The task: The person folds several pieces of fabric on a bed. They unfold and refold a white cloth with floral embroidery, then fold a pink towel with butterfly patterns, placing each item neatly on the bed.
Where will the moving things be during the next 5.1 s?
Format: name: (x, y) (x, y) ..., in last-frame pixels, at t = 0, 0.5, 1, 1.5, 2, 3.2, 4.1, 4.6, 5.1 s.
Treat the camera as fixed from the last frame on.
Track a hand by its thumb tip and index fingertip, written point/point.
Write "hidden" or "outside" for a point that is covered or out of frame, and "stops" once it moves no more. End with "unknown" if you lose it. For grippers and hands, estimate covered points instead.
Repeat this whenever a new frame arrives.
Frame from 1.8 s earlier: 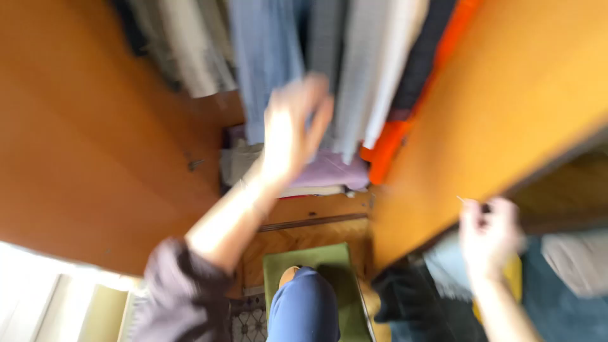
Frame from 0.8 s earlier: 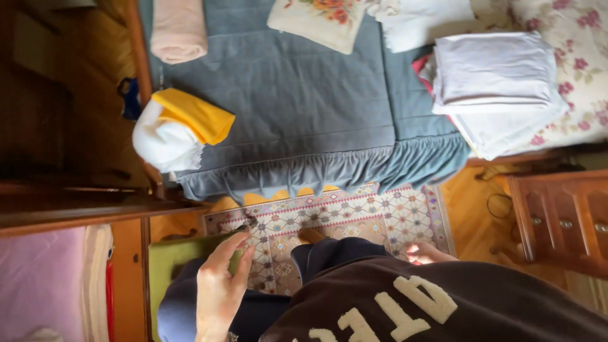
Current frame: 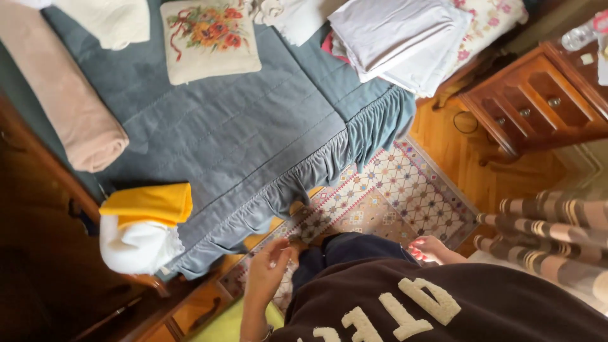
pale lavender folded sheet: (391, 30) (391, 30) (391, 30) (389, 13) outside outside stops
white folded sheet with grey swirls: (427, 65) (427, 65) (427, 65) (427, 65) (427, 65) (398, 46) (399, 39) (423, 15) outside
left hand: (290, 248)/(290, 241) (307, 220)/(306, 216) (364, 135)/(360, 137) (392, 95)/(388, 96) (357, 37)/(351, 33) (371, 41)/(352, 55) (378, 45)/(356, 58) (371, 29)/(372, 37) outside
right hand: (410, 242)/(409, 246) (410, 228)/(406, 230) (422, 59)/(418, 67) (415, 20)/(409, 30) outside (446, 49)/(457, 53) (443, 34)/(440, 42) outside outside

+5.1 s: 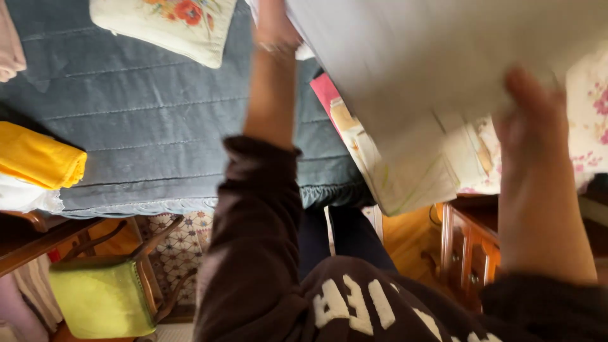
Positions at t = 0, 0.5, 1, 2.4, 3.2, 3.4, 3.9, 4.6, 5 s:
white folded sheet with grey swirls: (437, 48) (337, 29) stops
small cream pillowcase with embroidered flowers: (413, 176) (413, 176) (423, 155) (352, 180) (310, 173) (305, 177) (255, 129) (255, 129) (250, 131)
plain cream folded cloth with gold border: (356, 133) (356, 133) (447, 100) (350, 129) (280, 120) (250, 120) (149, 106) stops
large cream and gold embroidered sheet: hidden (479, 148) (487, 153) (354, 109) (313, 104) (302, 98) hidden hidden hidden
left hand: outside (356, 129)/(351, 123) (377, 108)/(354, 90) (283, 183)/(278, 165) (259, 139)/(252, 141) (244, 150)/(241, 148) (199, 162)/(192, 163) (231, 157)/(227, 158) (225, 164)/(225, 167)
right hand: (514, 76)/(528, 68) (447, 193)/(459, 192) (423, 194)/(424, 196) (382, 195)/(407, 192) (343, 179)/(356, 169) (334, 173)/(350, 161) (299, 128)/(304, 112) (292, 123)/(289, 107) (273, 99)/(262, 88)

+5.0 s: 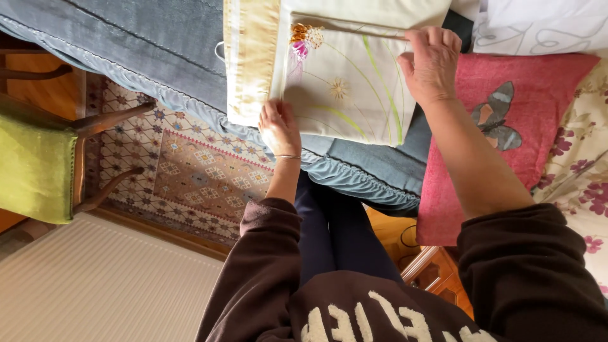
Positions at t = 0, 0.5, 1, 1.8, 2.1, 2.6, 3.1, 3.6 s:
small cream pillowcase with embroidered flowers: (350, 84) (350, 79) (357, 78) (366, 50) hidden hidden hidden hidden
plain cream folded cloth with gold border: (275, 43) (275, 43) (275, 43) (275, 43) (275, 43) (275, 43) (346, 62) (344, 56)
left hand: (286, 102)/(283, 106) (291, 80)/(290, 81) (305, 99)/(293, 108) (294, 21)/(292, 22) outside (333, 129)/(331, 121) (281, 115)/(261, 123) (260, 105)/(247, 113)
right hand: (402, 59)/(406, 37) (401, 49)/(407, 43) (401, 67)/(417, 51) (430, 57)/(437, 53) outside (396, 106)/(415, 99) (404, 94)/(415, 97) (384, 106)/(392, 90)

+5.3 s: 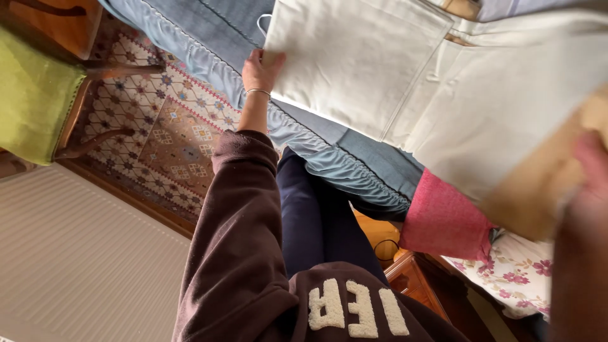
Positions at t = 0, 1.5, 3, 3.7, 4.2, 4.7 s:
plain cream folded cloth with gold border: (456, 105) (307, 157) hidden hidden outside outside
large cream and gold embroidered sheet: hidden (363, 35) (366, 52) (357, 69) (457, 108) (421, 107)
left hand: (283, 55)/(266, 54) (248, 186)/(246, 186) (350, 78)/(332, 62) (401, 122)/(393, 99) (596, 257)/(595, 227) (307, 58)/(280, 40)
right hand: (602, 123)/(593, 119) (396, 160)/(403, 152) (407, 117)/(421, 110) (395, 152)/(400, 145) outside (469, 168)/(493, 169)

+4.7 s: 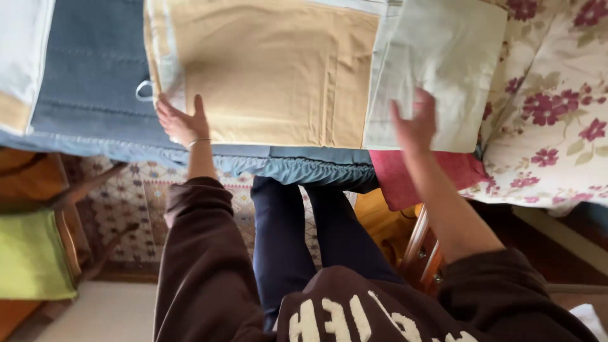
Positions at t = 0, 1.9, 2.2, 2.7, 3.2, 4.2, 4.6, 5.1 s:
large cream and gold embroidered sheet: (323, 74) (240, 108) (266, 109) (276, 107) (269, 119) (192, 96) (192, 91) (173, 94)
left hand: (199, 95)/(164, 95) (148, 114)/(136, 94) (311, 130)/(305, 111) (334, 114)/(318, 93) (325, 168)/(311, 140) (225, 161)/(235, 153) (169, 146)/(174, 140) (143, 151)/(155, 153)
right hand: (403, 103)/(427, 90) (410, 129)/(414, 118) (416, 137)/(413, 125) (423, 137)/(418, 116) (405, 129)/(398, 110) (243, 34)/(240, 5) (207, 25)/(222, 17) (189, 14)/(204, 5)

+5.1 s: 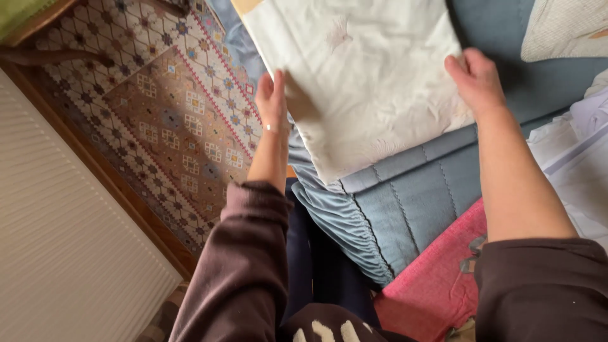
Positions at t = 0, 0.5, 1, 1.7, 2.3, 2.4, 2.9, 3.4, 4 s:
large cream and gold embroidered sheet: (356, 71) (362, 68) (373, 95) (373, 100) (374, 104) (378, 112) (383, 159) stops
left hand: (281, 73)/(282, 84) (323, 166)/(331, 168) (343, 199)/(338, 212) (347, 208)/(340, 207) (348, 216)/(322, 198) (350, 225)/(327, 206) (355, 234)/(321, 210) (361, 255)/(336, 236) (358, 268)/(355, 242)
right hand: (454, 58)/(473, 73) (475, 107)/(494, 124) (476, 149)/(485, 160) (466, 170)/(474, 143) (479, 170)/(478, 150) (482, 182)/(481, 159) (472, 222)/(486, 203) (460, 231)/(482, 203) (474, 234)/(474, 211)

